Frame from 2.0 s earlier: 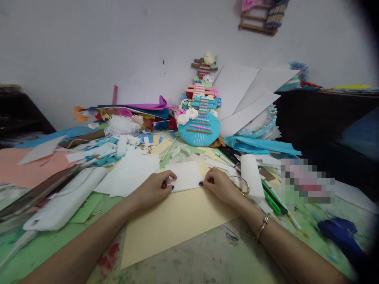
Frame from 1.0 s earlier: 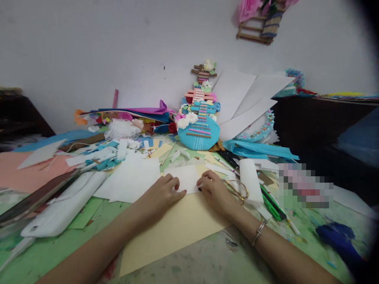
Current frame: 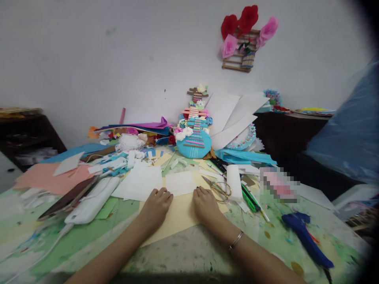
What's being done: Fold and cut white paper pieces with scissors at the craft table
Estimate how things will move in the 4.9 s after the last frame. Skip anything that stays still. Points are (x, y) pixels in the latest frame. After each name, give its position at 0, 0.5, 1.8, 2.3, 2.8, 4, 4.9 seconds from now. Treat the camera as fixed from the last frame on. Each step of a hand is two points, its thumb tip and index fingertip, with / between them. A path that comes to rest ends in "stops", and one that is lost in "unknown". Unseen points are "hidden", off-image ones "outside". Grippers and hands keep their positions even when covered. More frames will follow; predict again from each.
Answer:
small white paper sheet: (180, 184) (180, 184) (181, 184) (181, 184) (180, 184) (179, 186) (178, 174)
gold-handled scissors: (216, 187) (216, 187) (216, 187) (216, 187) (216, 187) (209, 183) (208, 185)
left hand: (167, 203)/(173, 198) (164, 204)/(168, 203) (163, 202)/(164, 206) (180, 205)/(184, 195) (175, 204)/(176, 200) (168, 193)/(170, 195) (177, 170)/(175, 167)
right hand: (196, 199)/(194, 191) (200, 199)/(197, 196) (197, 194)/(196, 197) (197, 195)/(197, 197) (198, 194)/(198, 197) (212, 186)/(207, 181) (203, 185)/(201, 175)

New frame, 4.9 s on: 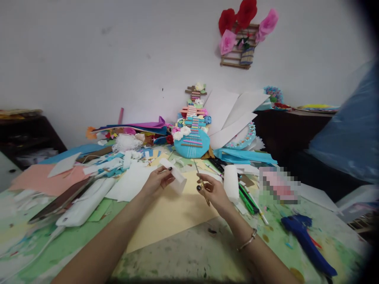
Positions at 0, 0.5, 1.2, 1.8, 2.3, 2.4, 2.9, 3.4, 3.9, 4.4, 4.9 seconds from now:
small white paper sheet: (174, 175) (173, 172) (180, 176) (175, 186) (176, 193) (175, 193) (173, 199) (172, 194) stops
gold-handled scissors: (203, 186) (199, 195) (201, 195) (200, 198) (200, 200) (200, 200) (199, 201) stops
left hand: (172, 171)/(170, 168) (168, 167)/(166, 165) (179, 185)/(175, 179) (163, 176)/(174, 164) (170, 182)/(170, 182) (170, 182)/(169, 182) (172, 183)/(172, 179) (174, 186)/(177, 179) (177, 187)/(176, 183) (177, 186)/(175, 180) (175, 183)/(173, 177)
right hand: (198, 187)/(196, 175) (204, 194)/(188, 195) (201, 195)/(189, 193) (197, 200)/(187, 198) (200, 203)/(195, 195) (200, 202)/(197, 193) (199, 206)/(186, 189) (197, 205)/(185, 192) (197, 205)/(187, 193) (195, 206)/(189, 193) (194, 210)/(189, 193)

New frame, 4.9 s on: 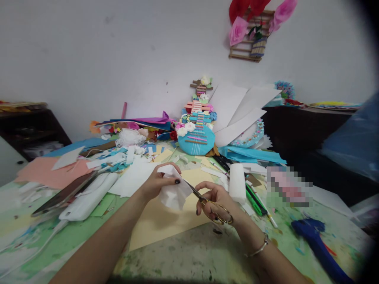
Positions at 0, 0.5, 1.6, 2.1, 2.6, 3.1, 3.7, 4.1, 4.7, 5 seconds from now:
small white paper sheet: (174, 190) (174, 190) (180, 194) (176, 191) (178, 193) (180, 195) stops
left hand: (180, 181)/(178, 175) (180, 180)/(178, 173) (187, 187)/(186, 179) (175, 179)/(178, 178) (179, 183)/(181, 181) (180, 186)/(182, 183) (182, 188)/(184, 186) (186, 194)/(188, 192) (180, 189)/(183, 188) (179, 185)/(181, 185)
right hand: (201, 211)/(195, 192) (211, 205)/(195, 191) (199, 205)/(200, 189) (202, 202)/(200, 191) (203, 207)/(200, 193) (207, 206)/(199, 193) (208, 207)/(199, 195) (206, 205)/(197, 195) (201, 214)/(197, 193) (200, 213)/(197, 193)

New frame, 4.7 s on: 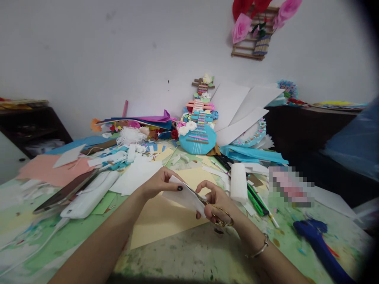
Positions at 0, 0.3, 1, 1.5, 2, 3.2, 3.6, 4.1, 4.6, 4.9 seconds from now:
small white paper sheet: (183, 196) (182, 197) (184, 198) (183, 200) (182, 200) (186, 195) (174, 197) (180, 202) (173, 198) (175, 201)
gold-handled scissors: (205, 204) (204, 205) (206, 202) (205, 202) (203, 204) (211, 191) (213, 184) (219, 190) stops
narrow white paper strip: hidden hidden hidden hidden hidden hidden (183, 183) (189, 182) (207, 177) (220, 185)
left hand: (182, 188)/(185, 187) (180, 184)/(182, 184) (186, 191)/(189, 191) (190, 194)/(192, 195) (189, 194)/(189, 195) (186, 182)/(186, 184) (177, 182)/(176, 177) (186, 183)/(186, 184) (182, 176)/(180, 179) (183, 175)/(183, 180)
right hand: (203, 214)/(199, 193) (202, 212)/(198, 193) (210, 206)/(196, 192) (209, 206)/(196, 192) (196, 213)/(197, 193) (203, 189)/(206, 180) (219, 190)/(214, 186) (194, 196)/(192, 189) (219, 179)/(217, 175) (199, 190)/(198, 178)

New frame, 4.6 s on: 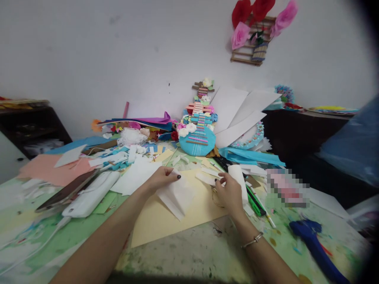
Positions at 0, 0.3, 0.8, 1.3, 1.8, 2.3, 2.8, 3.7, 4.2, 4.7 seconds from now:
small white paper sheet: (176, 196) (179, 197) (189, 184) (179, 170) stops
larger white paper sheet: (137, 176) (137, 176) (137, 176) (137, 176) (149, 180) (142, 179) (139, 179) (178, 201) (181, 201) (178, 190)
narrow white paper strip: (206, 178) (219, 185) hidden hidden hidden (205, 180) (201, 180) (211, 173) (218, 164) hidden
left hand: (182, 177)/(180, 180) (183, 176)/(183, 180) (180, 177)/(178, 174) (173, 163)/(175, 159) (155, 159)/(156, 154) (140, 173)/(134, 167) (136, 164)/(133, 163) (184, 182)/(186, 175) (161, 218)/(165, 217) (172, 200)/(175, 203)
right hand: (218, 180)/(216, 176) (199, 191)/(197, 179) (199, 190)/(201, 195) (209, 189)/(203, 191) (210, 186)/(205, 186) (209, 184)/(207, 179) (209, 184)/(208, 183) (208, 184)/(207, 185) (224, 173)/(222, 172) (198, 202)/(196, 201)

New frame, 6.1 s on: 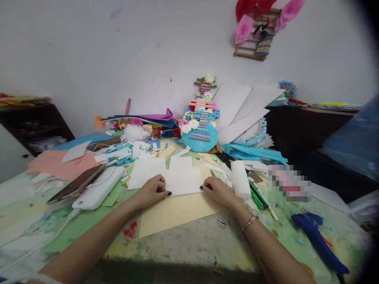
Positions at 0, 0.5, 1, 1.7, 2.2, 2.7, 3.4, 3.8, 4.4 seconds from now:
left hand: (169, 192)/(161, 197) (168, 192)/(161, 195) (166, 193)/(163, 194) (168, 193)/(167, 189) (167, 191)/(168, 189) (168, 189)/(167, 188) (165, 191)/(169, 188) (176, 197)/(185, 192) (177, 205)/(182, 196)
right hand: (204, 186)/(206, 191) (203, 186)/(206, 191) (203, 186)/(206, 191) (202, 186)/(205, 190) (201, 184)/(205, 189) (201, 184)/(205, 189) (202, 184)/(204, 189) (202, 184)/(205, 190) (182, 213)/(180, 195)

